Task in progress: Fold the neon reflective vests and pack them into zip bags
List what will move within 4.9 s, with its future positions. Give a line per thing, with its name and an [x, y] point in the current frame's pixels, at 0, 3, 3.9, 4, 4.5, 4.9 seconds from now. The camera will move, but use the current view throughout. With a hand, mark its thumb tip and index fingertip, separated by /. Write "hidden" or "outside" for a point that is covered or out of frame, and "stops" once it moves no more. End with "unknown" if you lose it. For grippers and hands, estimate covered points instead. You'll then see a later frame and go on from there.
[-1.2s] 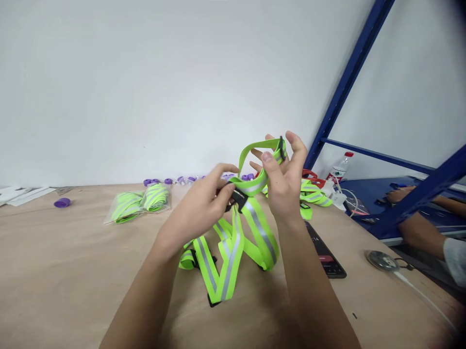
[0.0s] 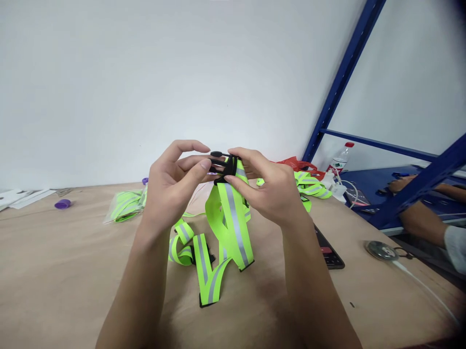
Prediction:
neon reflective strap vest: [227, 225] [211, 245] [204, 240] [206, 240] [216, 235] [221, 233]
left hand: [217, 161]/[209, 152] [192, 169]/[199, 140] [200, 173]/[213, 167] [203, 180]/[217, 181] [199, 190]/[226, 193] [202, 195]/[237, 201]
right hand: [229, 176]/[221, 153] [278, 254]/[239, 222] [209, 186]/[209, 194] [203, 184]/[209, 195] [205, 186]/[207, 163] [227, 183]/[224, 173]

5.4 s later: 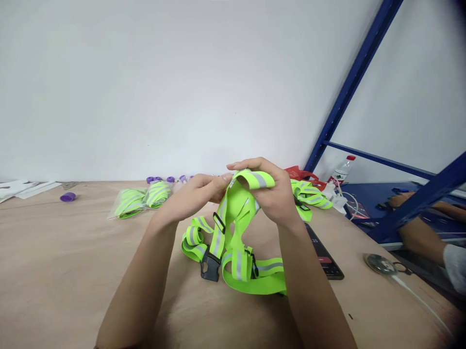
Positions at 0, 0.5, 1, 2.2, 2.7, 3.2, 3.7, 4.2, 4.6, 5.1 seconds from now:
neon reflective strap vest: [234, 229] [224, 232] [221, 222] [187, 215] [187, 220] [197, 194] [213, 199] [219, 207] [227, 228] [241, 229]
left hand: [235, 178]/[229, 201] [234, 197]/[210, 209] [194, 147]/[198, 148] [159, 139]/[167, 131] [143, 141]/[147, 143] [146, 143]/[145, 131] [104, 133]/[148, 124] [97, 147]/[60, 82] [140, 141]/[140, 121] [191, 171]/[205, 174]
right hand: [235, 180]/[235, 171] [238, 181]/[227, 174] [236, 183]/[235, 187] [220, 207]/[224, 212] [254, 205]/[249, 194] [342, 153]/[319, 150] [356, 150]/[344, 137] [367, 156]/[374, 137] [370, 154]/[379, 135] [317, 150]/[311, 143]

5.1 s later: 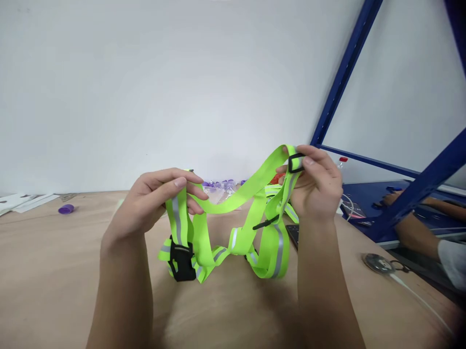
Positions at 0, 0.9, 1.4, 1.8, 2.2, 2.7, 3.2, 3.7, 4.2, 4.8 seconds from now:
neon reflective strap vest: [237, 233] [228, 242] [229, 241] [230, 238] [229, 239] [233, 249] [232, 225] [226, 232] [207, 231] [214, 201]
left hand: [188, 180]/[202, 183] [227, 189]/[228, 176] [233, 190]/[235, 170] [240, 190]/[240, 171] [239, 189]/[228, 162] [263, 209]/[243, 171] [228, 179]/[224, 188] [226, 179]/[214, 209] [164, 153]/[176, 164] [123, 146]/[133, 157]
right hand: [304, 157]/[298, 150] [235, 186]/[230, 172] [234, 185]/[231, 170] [233, 177]/[240, 168] [225, 197]/[222, 161] [243, 191]/[230, 173] [231, 190]/[238, 176] [234, 194]/[226, 180] [260, 176]/[250, 168] [290, 158]/[296, 145]

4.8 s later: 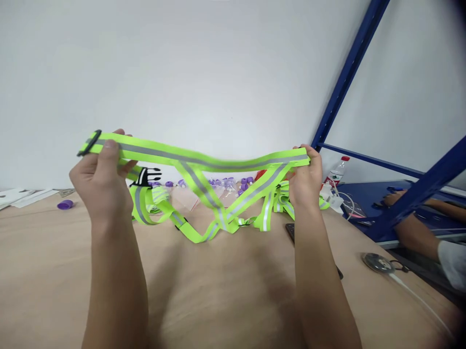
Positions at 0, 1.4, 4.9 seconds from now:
neon reflective strap vest: [215, 199] [222, 283] [222, 283]
right hand: [292, 156]/[299, 143] [320, 310]/[300, 287] [329, 307]/[321, 274]

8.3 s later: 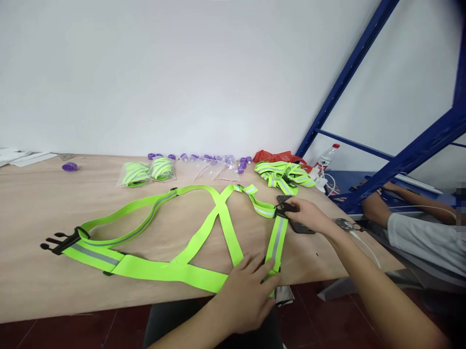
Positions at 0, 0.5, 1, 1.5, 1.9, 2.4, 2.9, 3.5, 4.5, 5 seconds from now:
neon reflective strap vest: [200, 233] [192, 233] [191, 234] [193, 232] [191, 233] [191, 234] [209, 237] [213, 240] stops
left hand: [281, 302]/[286, 277] [258, 264]/[252, 236] [254, 262]/[261, 242] [241, 251]/[246, 238] [238, 272]/[245, 261] [239, 280]/[248, 260] [239, 200]/[241, 192] [223, 197]/[224, 198] [226, 194]/[228, 188] [239, 202]/[244, 192]
right hand: [286, 212]/[282, 208] [266, 242]/[255, 229] [286, 266]/[282, 242] [287, 270]/[280, 244] [288, 232]/[281, 222] [240, 200]/[241, 197] [244, 197]/[244, 195] [246, 193]/[254, 198] [248, 189]/[248, 195] [246, 192]/[242, 191]

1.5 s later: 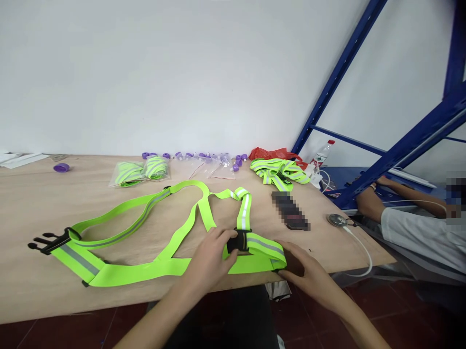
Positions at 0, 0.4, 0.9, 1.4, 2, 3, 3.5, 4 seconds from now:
neon reflective strap vest: [186, 231] [185, 232] [186, 232] [206, 233] stops
left hand: [234, 249]/[239, 236] [230, 270]/[237, 259] [231, 277]/[240, 258] [232, 198]/[235, 190] [217, 196]/[218, 196] [220, 192]/[223, 186] [233, 200]/[238, 190] [226, 197]/[226, 195]
right hand: [280, 267]/[273, 241] [281, 229]/[274, 220] [234, 198]/[235, 195] [238, 195]/[238, 193] [240, 191]/[248, 196] [241, 187]/[241, 193] [239, 190]/[236, 189] [238, 191]/[237, 193]

